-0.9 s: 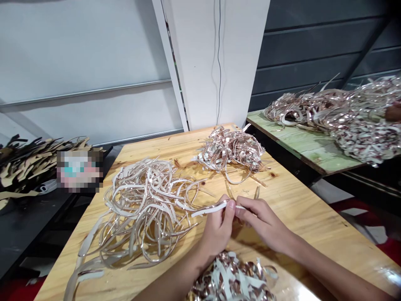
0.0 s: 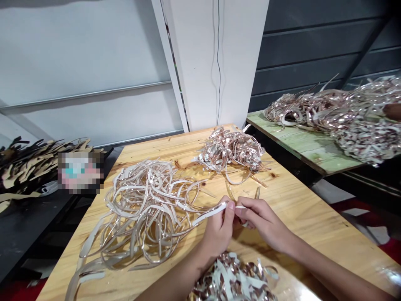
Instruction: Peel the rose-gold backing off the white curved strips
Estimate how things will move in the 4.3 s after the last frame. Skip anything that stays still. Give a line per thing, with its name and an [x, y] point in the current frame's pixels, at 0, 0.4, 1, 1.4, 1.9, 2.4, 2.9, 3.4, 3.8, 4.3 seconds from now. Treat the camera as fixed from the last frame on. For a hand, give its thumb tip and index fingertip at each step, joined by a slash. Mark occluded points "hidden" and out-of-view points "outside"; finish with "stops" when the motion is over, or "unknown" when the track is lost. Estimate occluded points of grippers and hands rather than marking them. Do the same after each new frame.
right hand: [234, 208]/[244, 224] [235, 206]/[245, 224] [234, 206]/[244, 224] [234, 206]/[243, 223] [234, 206]/[242, 223] [233, 207]/[243, 224] [233, 205]/[242, 224] [234, 205]/[242, 224] [237, 206]/[244, 225] [245, 197]/[254, 212]

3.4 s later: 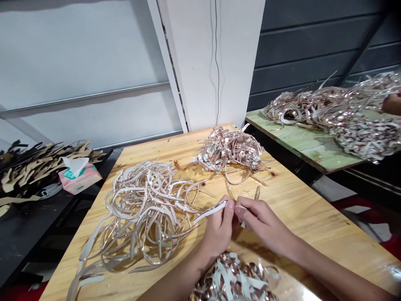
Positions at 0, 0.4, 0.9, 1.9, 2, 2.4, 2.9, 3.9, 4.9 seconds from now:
white curved strip: [219, 207] [219, 209] [216, 209] [221, 221] [219, 218] [218, 219] [221, 220] [208, 208] [210, 202]
rose-gold backing film: [242, 212] [242, 211] [242, 204] [241, 209] [242, 209] [242, 207] [255, 187] [246, 199] [248, 199]
left hand: [232, 201]/[235, 216] [232, 203]/[235, 218] [227, 201]/[236, 214] [235, 205]/[231, 219] [231, 201]/[232, 217] [230, 200]/[235, 218] [234, 202]/[239, 217] [237, 201]/[240, 215] [243, 204]/[236, 212]
right hand: [234, 205]/[242, 224] [236, 206]/[244, 225] [244, 197]/[253, 212] [232, 208]/[239, 221] [233, 207]/[241, 219] [238, 197]/[242, 215] [259, 180]/[271, 184] [241, 188]/[245, 201] [241, 189]/[246, 201]

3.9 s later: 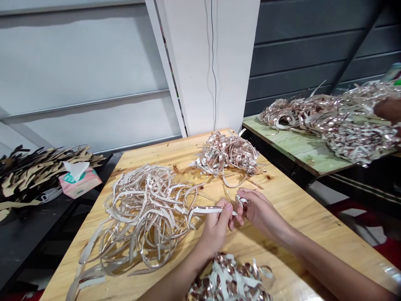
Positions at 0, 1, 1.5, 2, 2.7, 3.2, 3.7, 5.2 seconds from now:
white curved strip: [206, 211] [208, 205] [185, 190] [113, 188] hidden hidden hidden hidden
white curved strip with rose-gold backing: [251, 197] [251, 197] [251, 197] [251, 197] [230, 194] [230, 217] [222, 215] [201, 194]
left hand: [233, 204]/[236, 217] [238, 207]/[232, 214] [212, 187]/[213, 196] [121, 177]/[135, 178] [223, 203]/[219, 192] [226, 205]/[232, 211] [229, 206]/[228, 219] [219, 198]/[228, 196]

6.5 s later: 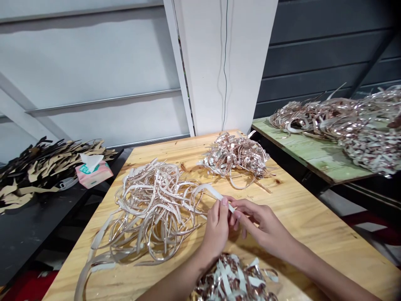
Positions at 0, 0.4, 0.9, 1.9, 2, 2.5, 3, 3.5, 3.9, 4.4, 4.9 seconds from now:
white curved strip with rose-gold backing: [211, 189] [215, 187] [224, 184] [220, 185] [220, 185] [220, 185] [218, 185] [220, 185] [220, 185] [223, 185] [224, 185]
left hand: [226, 198]/[237, 205] [227, 199]/[236, 212] stops
right hand: [234, 214]/[225, 208] [234, 217]/[225, 211] [233, 224]/[233, 224] [234, 220]/[235, 221] [234, 220]/[235, 221] [234, 221]/[235, 222] [235, 219]/[237, 222] [235, 221]/[237, 222] [233, 221]/[236, 223] [232, 224]/[235, 224] [232, 225]/[234, 225]

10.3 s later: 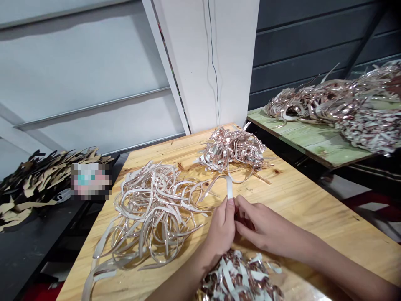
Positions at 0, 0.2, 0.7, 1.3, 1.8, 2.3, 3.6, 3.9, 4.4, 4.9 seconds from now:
white curved strip with rose-gold backing: [228, 179] [228, 179] [231, 179] [232, 180] [236, 183] [243, 184] [251, 186] stops
right hand: [236, 225]/[237, 220] [236, 223]/[237, 220] [237, 225]/[238, 220] [238, 224]/[238, 219] [240, 226]/[236, 219] [240, 226]/[238, 223] [245, 228]/[234, 225] [243, 228]/[231, 221] [244, 228]/[232, 221] [248, 228]/[237, 222]

